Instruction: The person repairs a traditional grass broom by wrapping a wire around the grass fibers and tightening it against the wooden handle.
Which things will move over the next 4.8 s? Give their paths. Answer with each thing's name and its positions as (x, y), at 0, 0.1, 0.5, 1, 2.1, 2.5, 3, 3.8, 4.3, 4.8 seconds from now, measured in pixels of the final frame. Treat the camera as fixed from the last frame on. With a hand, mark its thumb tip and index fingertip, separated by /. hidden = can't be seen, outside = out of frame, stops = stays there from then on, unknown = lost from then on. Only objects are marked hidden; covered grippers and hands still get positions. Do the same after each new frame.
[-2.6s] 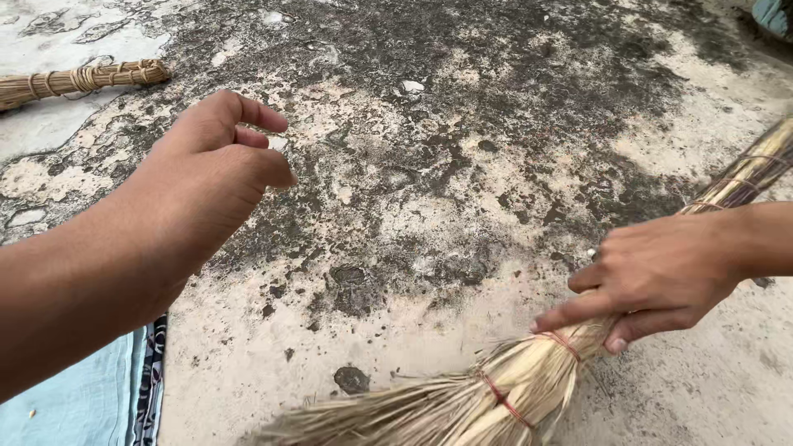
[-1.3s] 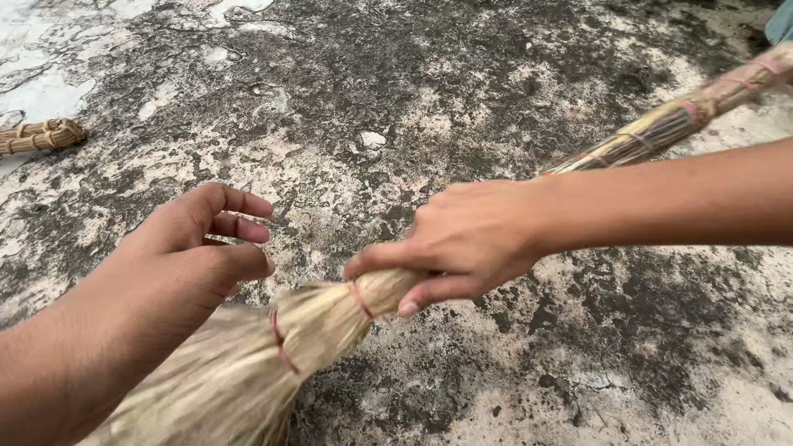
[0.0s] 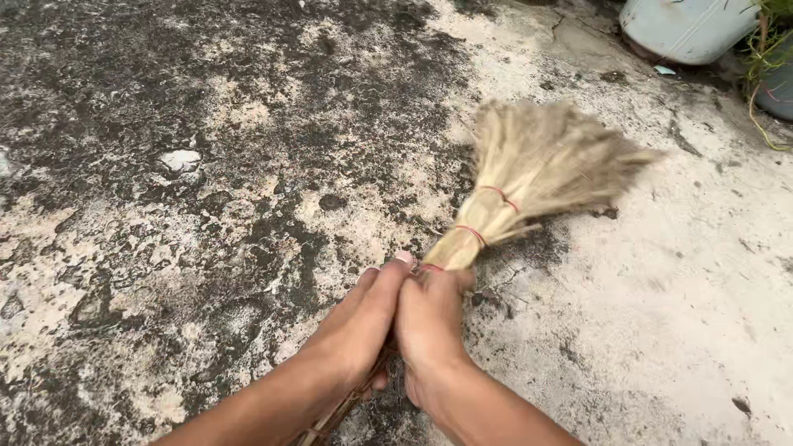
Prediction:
grass broom with red ties: (436, 266) (380, 221) (439, 207) (289, 125) (301, 128) (326, 180) (555, 115) (277, 190) (254, 168) (267, 244)
left hand: (402, 259)/(405, 301) (360, 233)/(397, 281) (422, 175)/(399, 250) (280, 114)/(318, 161) (292, 180)/(295, 202) (335, 221)/(338, 234) (407, 235)/(407, 230) (95, 190)/(49, 128) outside outside
right hand: (404, 267)/(400, 273) (360, 233)/(371, 225) (413, 180)/(397, 195) (262, 119)/(277, 119) (273, 124)/(292, 127) (304, 187)/(313, 197) (537, 102)/(537, 115) (226, 219)/(254, 209) (217, 205)/(240, 177) (233, 285)/(274, 260)

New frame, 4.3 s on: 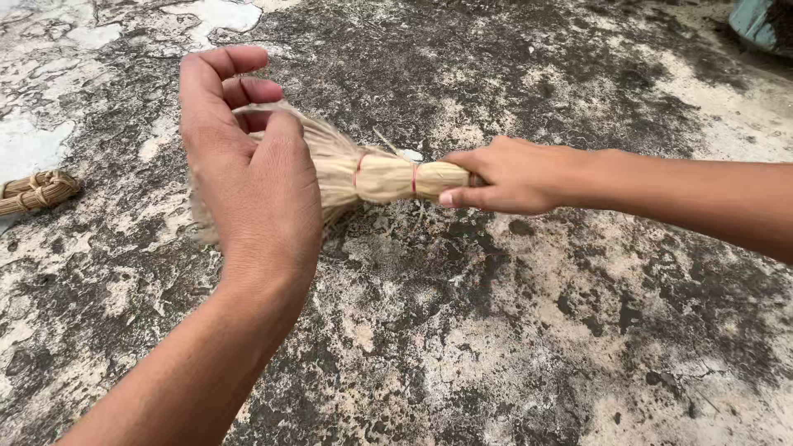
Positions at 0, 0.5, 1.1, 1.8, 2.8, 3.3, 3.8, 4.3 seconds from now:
grass broom with red ties: (471, 181) (466, 244) (649, 231) (640, 204) (674, 198) (481, 207) (429, 186) (386, 223)
left hand: (283, 130)/(265, 72) (255, 169)/(241, 96) (257, 172)/(249, 102) (643, 239)/(606, 276) (621, 227)/(578, 269) (491, 292)/(449, 298) (496, 97)/outside (457, 161)/(391, 6)
right hand: (439, 202)/(452, 186) (438, 267)/(459, 261) (643, 253)/(632, 247) (632, 174)/(614, 195) (634, 208)/(637, 205) (454, 232)/(464, 220) (532, 211)/(532, 189) (486, 211)/(471, 183)

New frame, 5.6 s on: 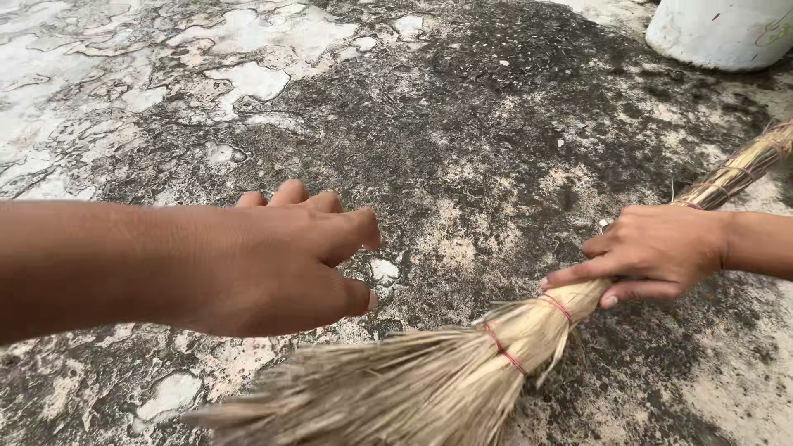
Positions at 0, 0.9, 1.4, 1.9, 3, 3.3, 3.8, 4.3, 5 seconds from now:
grass broom with red ties: (595, 287) (371, 188) (376, 136) (498, 227) (393, 129) (369, 126) (366, 198) (362, 185) (328, 182)
left hand: (372, 283)/(368, 226) (322, 165)/(320, 172) (383, 126)/(410, 159) (475, 194)/(446, 254) (396, 162)/(417, 178) (348, 167)/(355, 209) (327, 239)/(327, 276) (211, 163)/(245, 153) (0, 323)/outside
right hand: (612, 301)/(549, 281) (358, 198)/(339, 175) (373, 139)/(364, 155) (489, 211)/(444, 219) (387, 143)/(395, 151) (359, 130)/(372, 129) (351, 206)/(371, 205) (322, 205)/(359, 196) (296, 199)/(342, 193)

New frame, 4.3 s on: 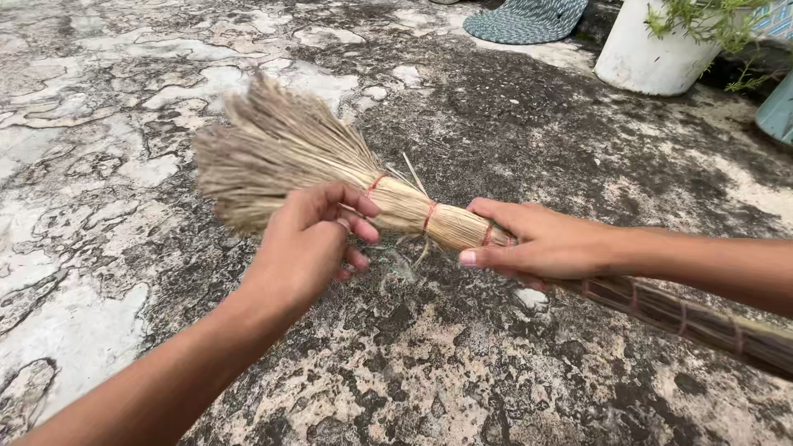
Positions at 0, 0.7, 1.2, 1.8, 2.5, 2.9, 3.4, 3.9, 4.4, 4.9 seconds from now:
grass broom with red ties: (489, 234) (410, 235) (317, 247) (254, 339) (382, 340) (349, 231) (477, 241) (362, 254) (576, 354) (417, 233)
left hand: (337, 236)/(369, 219) outside outside outside (101, 340)/(88, 276) (244, 293)/(220, 296) (442, 254)/(424, 286) (375, 293)/(396, 304) (330, 194)/(350, 190) (301, 207)/(318, 206)
right hand: (463, 261)/(471, 244) (390, 257)/(414, 243) (293, 269)/(317, 262) (240, 362)/(253, 334) (378, 365)/(385, 335) (323, 238)/(349, 245) (468, 231)/(453, 246) (344, 279)/(347, 276) (564, 381)/(560, 359) (383, 248)/(415, 251)

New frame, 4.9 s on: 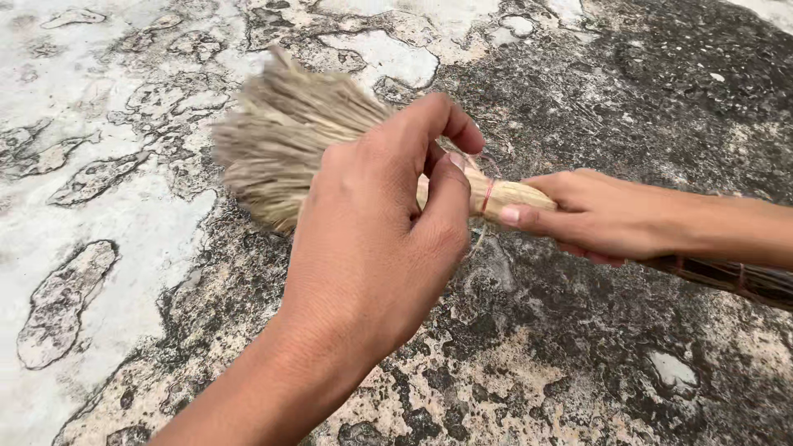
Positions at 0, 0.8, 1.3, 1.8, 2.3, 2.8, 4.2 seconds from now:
grass broom with red ties: (545, 211) (656, 317) (663, 192) (701, 165) (757, 182) (540, 98) (786, 157)
left hand: (445, 153)/(463, 155) (452, 220)/(462, 201) (679, 271)/(613, 268) (682, 230)/(679, 236) (721, 221)/(690, 236) (571, 158)/(542, 156) (744, 185)/(693, 228)
right hand: (501, 218)/(530, 228) (644, 358)/(581, 312) (647, 194)/(626, 184) (679, 145)/(664, 158) (714, 185)/(730, 191) (507, 116)/(532, 79) (744, 163)/(748, 165)

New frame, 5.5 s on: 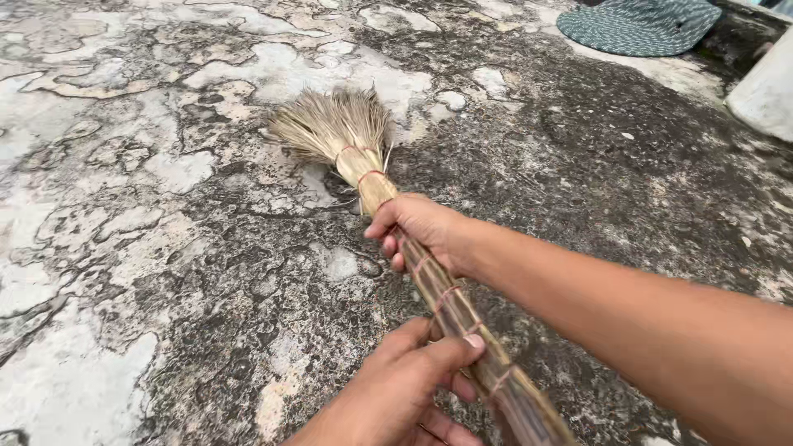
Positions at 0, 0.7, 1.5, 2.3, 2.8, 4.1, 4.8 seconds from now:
grass broom with red ties: (390, 213) (479, 224) (304, 220) (496, 199) (538, 305) (303, 187) (320, 309)
left hand: (471, 353)/(462, 347) (209, 262)/(211, 246) (66, 273)/(61, 270) (406, 245)/(408, 257) (474, 310)/(464, 352) (404, 262)/(404, 267) (175, 292)/(203, 279)
right hand: (368, 230)/(377, 215) (456, 251)/(432, 215) (264, 256)/(263, 234) (466, 211)/(478, 210) (509, 292)/(496, 312) (294, 219)/(297, 183) (308, 337)/(272, 322)

